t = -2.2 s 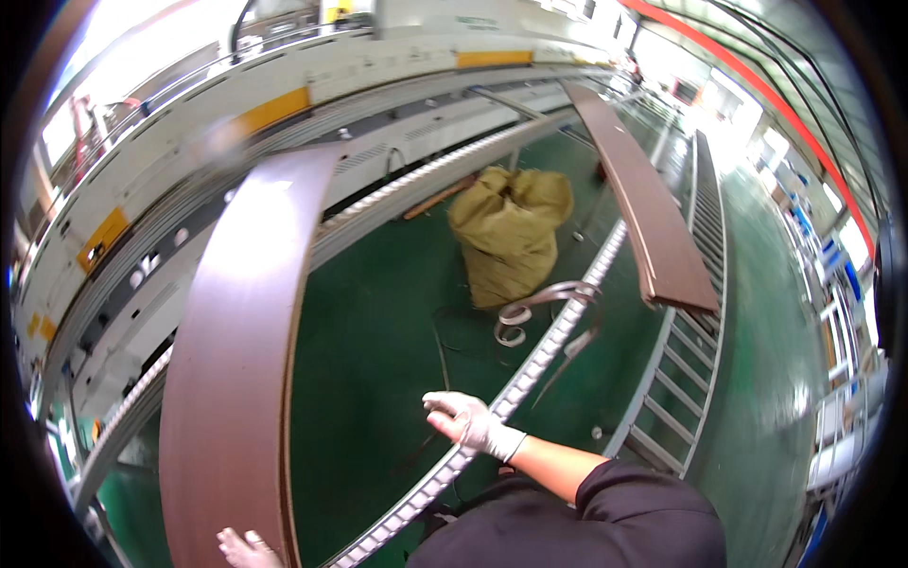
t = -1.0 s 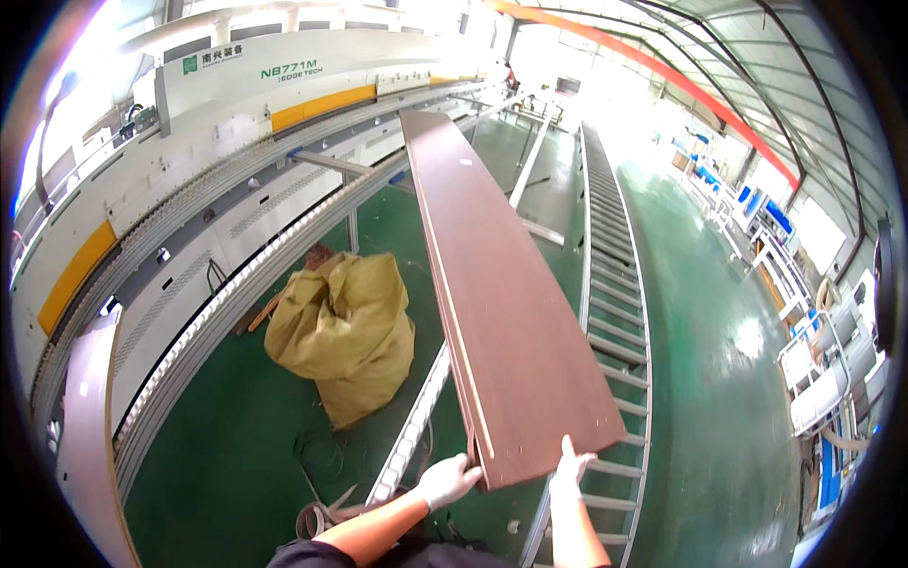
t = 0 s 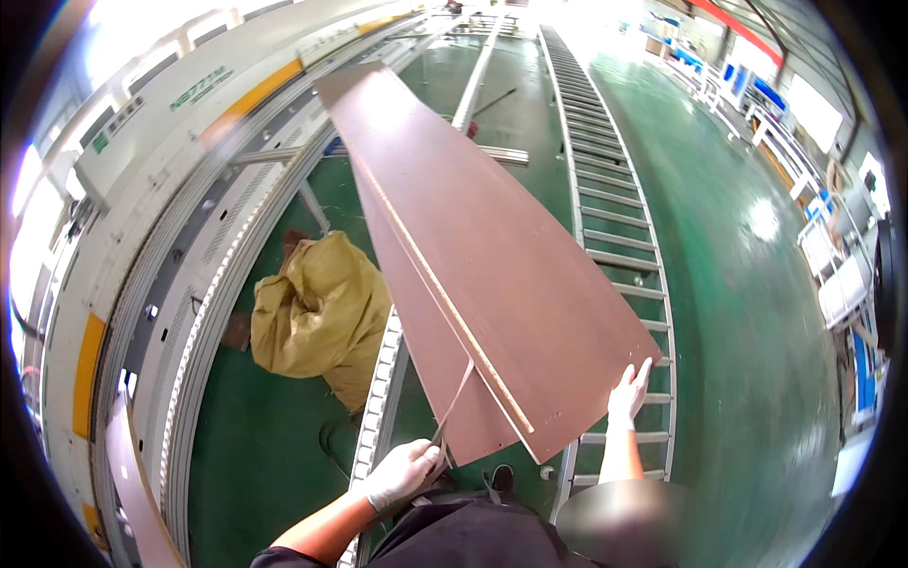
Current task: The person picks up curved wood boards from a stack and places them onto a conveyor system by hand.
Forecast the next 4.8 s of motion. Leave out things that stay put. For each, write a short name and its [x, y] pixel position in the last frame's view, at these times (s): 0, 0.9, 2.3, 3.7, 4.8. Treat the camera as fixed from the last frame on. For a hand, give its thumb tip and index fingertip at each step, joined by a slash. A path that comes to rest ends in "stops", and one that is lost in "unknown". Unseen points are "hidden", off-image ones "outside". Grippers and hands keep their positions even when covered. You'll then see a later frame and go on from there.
long brown wood board with white label: [475, 241] [546, 278] [527, 247] [515, 293] [522, 286]
brown edge banding strip: [454, 405] [465, 418] [325, 373] [426, 422] [539, 411]
left hand: [440, 450]/[436, 459] [506, 398]/[508, 392] [324, 402]/[321, 425] [417, 446]/[410, 451] [554, 419]/[555, 430]
right hand: [631, 365]/[651, 356] [582, 455]/[605, 422] [702, 412]/[696, 414] [601, 484]/[599, 478] [599, 456]/[617, 412]

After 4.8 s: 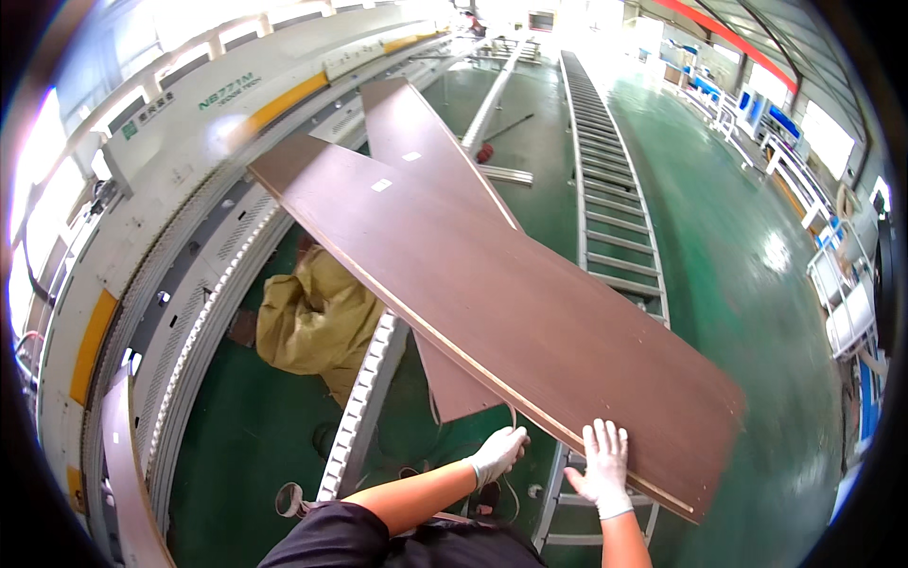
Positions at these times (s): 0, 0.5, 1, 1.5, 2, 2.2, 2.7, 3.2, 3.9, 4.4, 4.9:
long brown wood board with white label: [497, 298] [465, 272] [449, 263] [454, 247] [435, 251] [418, 251] [392, 231] [332, 282] [303, 351] [333, 380] [341, 370]
brown edge banding strip: [512, 422] [314, 442] [241, 374] [333, 303] [321, 297] [340, 310] [364, 330] [375, 384] [365, 460] [376, 467] [343, 472]
left hand: [525, 429]/[527, 441] [389, 414]/[381, 409] [187, 441]/[179, 419] [347, 323]/[332, 318] [334, 299]/[332, 298] [303, 279]/[308, 285] [317, 276]/[321, 276] [301, 326]/[316, 327] [286, 414]/[297, 411] [337, 449]/[346, 444] [380, 427]/[384, 442]
right hand: [570, 470]/[590, 428] [576, 443]/[585, 400] [593, 430]/[607, 383] [617, 426]/[629, 378] [637, 391]/[651, 341] [641, 372]/[653, 323] [647, 323]/[656, 292] [637, 334]/[622, 326] [613, 320]/[608, 304] [562, 298]/[572, 286] [520, 322]/[533, 305]

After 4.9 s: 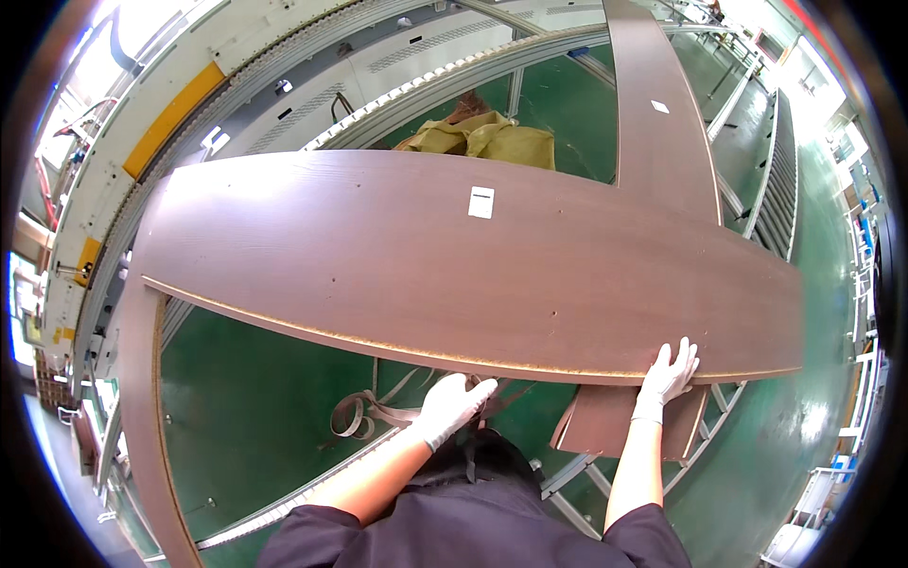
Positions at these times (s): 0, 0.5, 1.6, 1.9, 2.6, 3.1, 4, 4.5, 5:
long brown wood board with white label: [461, 270] [438, 247] [393, 220] [347, 219] [334, 221] [326, 222] [398, 238] [438, 260] [479, 258]
brown edge banding strip: [418, 405] [411, 385] [237, 388] [209, 413] [158, 370] [167, 327] [325, 416] [395, 397] [443, 420]
left hand: [492, 383]/[480, 392] [487, 373]/[478, 366] [221, 373]/[226, 359] [272, 304]/[286, 309] [151, 406]/[148, 395] [188, 313]/[193, 317] [313, 438]/[314, 435] [355, 403]/[358, 395] [369, 374]/[368, 361]
right hand: [666, 346]/[685, 338] [594, 330]/[616, 315] [557, 319]/[580, 303] [420, 336]/[427, 290] unknown

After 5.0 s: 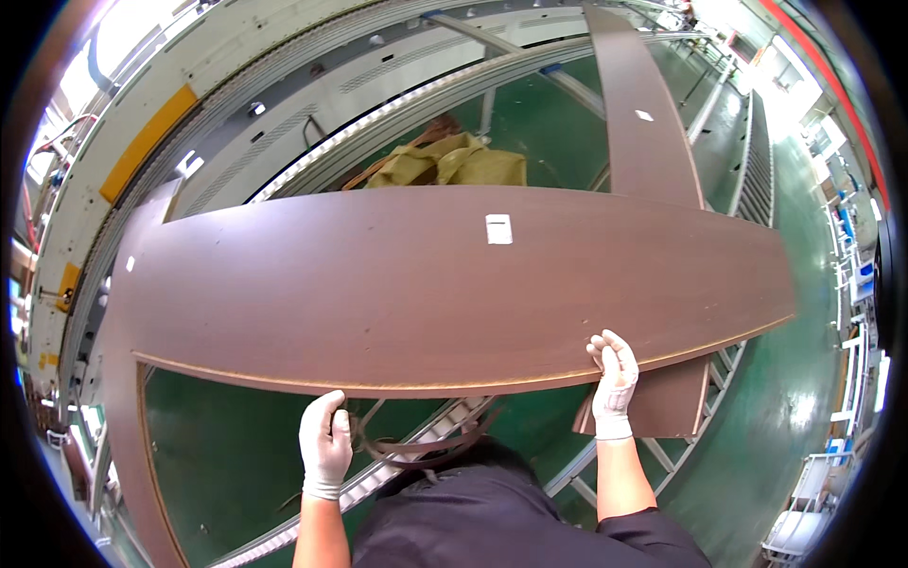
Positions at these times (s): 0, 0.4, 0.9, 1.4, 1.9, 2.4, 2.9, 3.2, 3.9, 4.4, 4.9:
long brown wood board with white label: [454, 291] [502, 283] [470, 284] [474, 299] [458, 315] [536, 289] [549, 280] [555, 292] [548, 312] [501, 350] [396, 456]
left hand: [344, 413]/[342, 399] [402, 314]/[395, 278] [375, 194]/[352, 205] [403, 213]/[383, 226] [408, 231]/[387, 249] [384, 248]/[362, 263] [378, 233]/[356, 250] [370, 242]/[347, 262] [352, 288]/[328, 308] [290, 378]/[278, 397] [261, 514]/[264, 521]
right hand: [609, 348]/[606, 333] [631, 415]/[632, 406] [622, 420]/[643, 411] [653, 382]/[664, 379] [635, 358]/[655, 365] [606, 373]/[615, 376] [583, 355]/[564, 360] [597, 364]/[579, 363] [603, 378]/[585, 376] [589, 389]/[567, 386] [523, 434]/[500, 431]

